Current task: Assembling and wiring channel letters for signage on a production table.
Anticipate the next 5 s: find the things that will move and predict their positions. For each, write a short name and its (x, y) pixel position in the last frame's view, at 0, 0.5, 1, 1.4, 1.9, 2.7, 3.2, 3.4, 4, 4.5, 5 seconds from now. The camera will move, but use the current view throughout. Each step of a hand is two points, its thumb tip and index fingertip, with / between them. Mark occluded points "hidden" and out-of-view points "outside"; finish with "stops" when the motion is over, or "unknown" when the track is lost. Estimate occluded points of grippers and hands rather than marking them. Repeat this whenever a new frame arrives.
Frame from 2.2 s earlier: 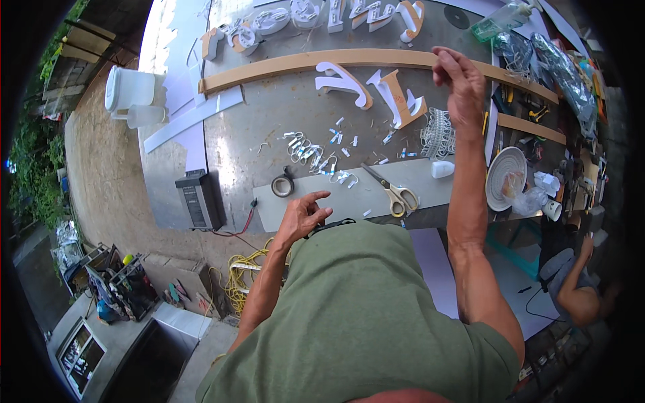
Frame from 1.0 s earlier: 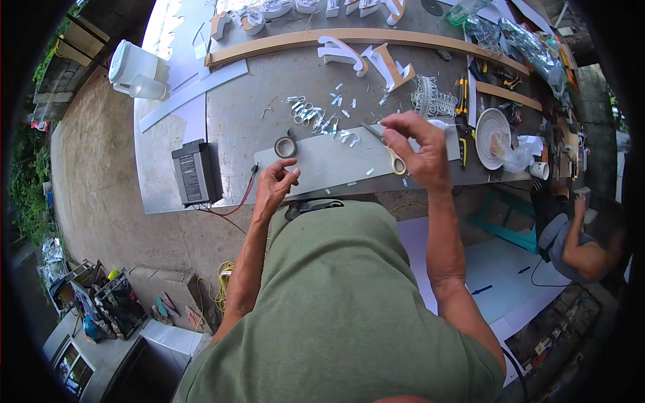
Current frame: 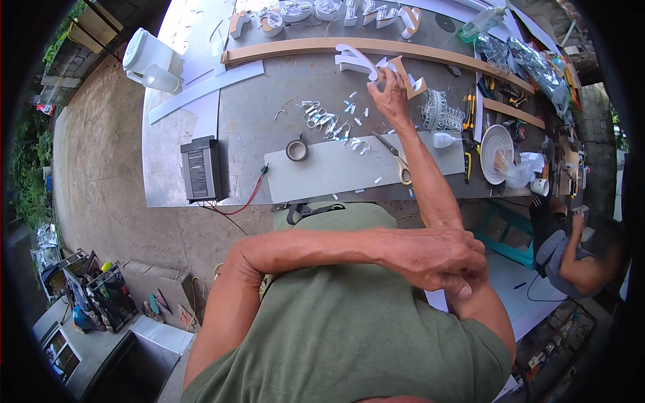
white hollow channel letter y shell: (357, 62) (352, 62) (354, 63) (351, 67) (367, 100) (367, 101) (365, 105) (361, 107) (338, 97) stops
flat white letter y backing plate: hidden hidden hidden hidden hidden hidden hidden hidden (376, 104) (373, 115) (366, 90)
left hand: (467, 293)/(479, 274) (442, 215)/(446, 195) (450, 230)/(461, 209) (442, 246)/(456, 228) (334, 148)/(329, 133) (312, 120)/(299, 101) (348, 111)/(337, 96) (357, 109)/(353, 98) (347, 98)/(320, 78) (343, 95)/(318, 81) (349, 102)/(343, 100)
right hand: (368, 86)/(378, 74) (360, 76)/(371, 68) (366, 75)/(370, 71) (365, 80)/(368, 77) (378, 115)/(382, 115) (376, 116)/(383, 118) (374, 116)/(374, 124) (372, 117)/(367, 122) (383, 114)/(376, 118) (376, 131)/(372, 128) (371, 111)/(373, 108)

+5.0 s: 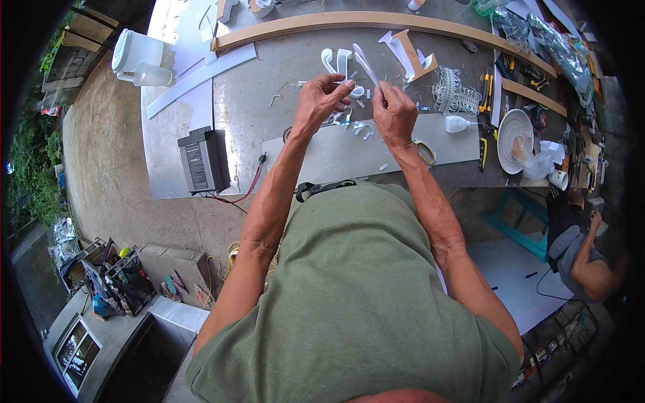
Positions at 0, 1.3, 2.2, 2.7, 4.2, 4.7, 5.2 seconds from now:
flat white letter y backing plate: (367, 69) (351, 158) (348, 169) stops
string of white wired LED modules: (345, 120) (345, 120) (323, 117) (330, 123) (309, 146) (310, 157) (314, 157)
left hand: (349, 82)/(343, 79) (306, 138)/(295, 111) (352, 135)/(353, 121) (353, 138)/(350, 131) (347, 137)/(346, 131) (352, 137)/(356, 138) (353, 136)/(349, 130)
right hand: (375, 91)/(377, 87) (366, 165)/(366, 161) (367, 128)/(373, 125) (374, 128)/(369, 123) (355, 133)/(351, 126) (364, 135)/(358, 128) (362, 131)/(356, 127)

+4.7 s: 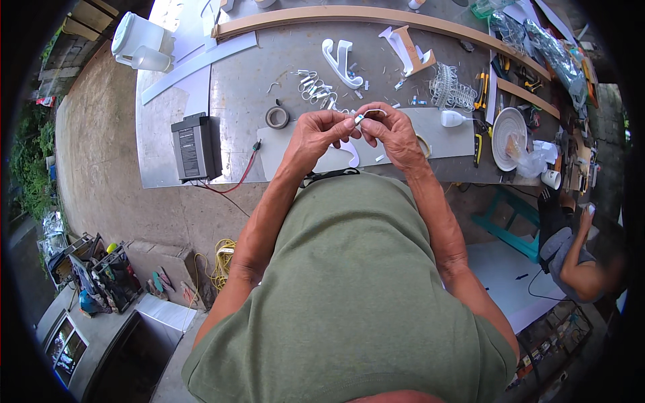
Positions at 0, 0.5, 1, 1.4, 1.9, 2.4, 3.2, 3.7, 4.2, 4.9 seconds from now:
flat white letter y backing plate: (351, 151) (351, 151) (351, 151) (351, 151) (338, 141) (336, 135) (340, 139) stops
string of white wired LED modules: (330, 100) (329, 99) (329, 99) (328, 97) (337, 107) (346, 100) (354, 94) (350, 99) stops
left hand: (351, 122)/(354, 125) (352, 123)/(348, 116) (352, 126)/(347, 119) (338, 119)/(338, 113) (319, 153)/(313, 135) (322, 125)/(329, 114) (374, 138)/(391, 111) (328, 138)/(331, 115) (338, 140)/(336, 120) (336, 131)/(334, 121)
right hand: (364, 121)/(357, 115) (362, 117)/(355, 114) (359, 118)/(350, 115) (366, 113)/(357, 113) (390, 119)/(385, 113) (405, 89)/(396, 81) (414, 69)/(401, 58) (381, 94)/(374, 92) (367, 120)/(363, 122) (345, 123)/(348, 126)

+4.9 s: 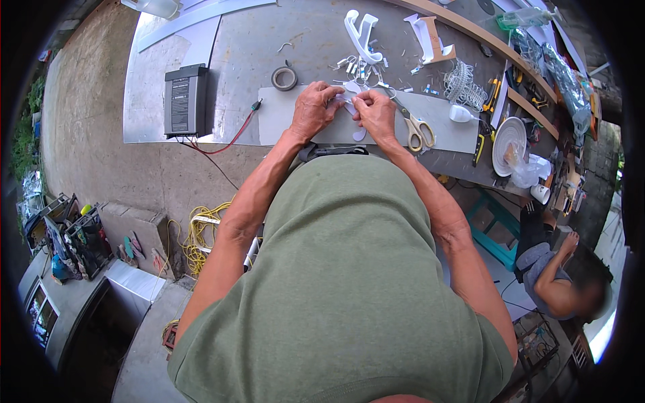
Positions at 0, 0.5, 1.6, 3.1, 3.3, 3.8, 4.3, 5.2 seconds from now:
right hand: (353, 98)/(355, 101) (368, 114)/(363, 114) (372, 120)/(369, 115) (361, 118)/(360, 117) stops

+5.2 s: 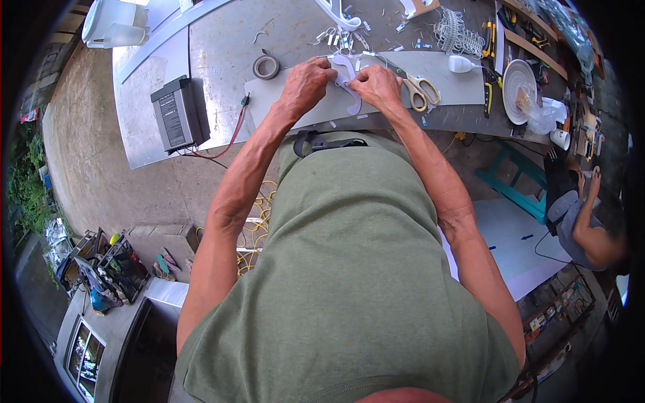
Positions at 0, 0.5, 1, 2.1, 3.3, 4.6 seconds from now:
left hand: (322, 78)/(334, 75) (332, 99)/(336, 78) (335, 106)/(339, 79) (344, 105)/(347, 82) (342, 108)/(337, 84) (351, 107)/(347, 82)
right hand: (354, 85)/(356, 85) (352, 86)/(355, 87) (353, 85)/(355, 87) (377, 106)/(376, 99) (351, 102)/(353, 103) (357, 84)/(361, 87)

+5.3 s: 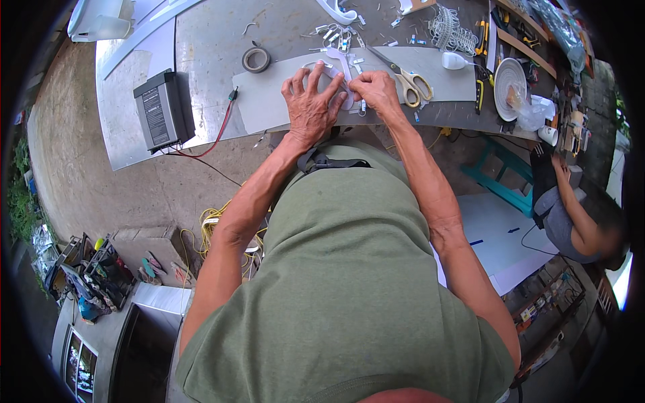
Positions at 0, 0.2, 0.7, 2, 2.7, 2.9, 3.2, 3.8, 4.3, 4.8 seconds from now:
right hand: (350, 83)/(350, 89) (353, 86)/(350, 94) (355, 98)/(353, 97) (353, 101)/(353, 100) (355, 114)/(355, 101) (360, 113)/(357, 101) (371, 98)/(368, 90) (353, 95)/(359, 76) (336, 78)/(338, 65) (336, 68)/(341, 66)

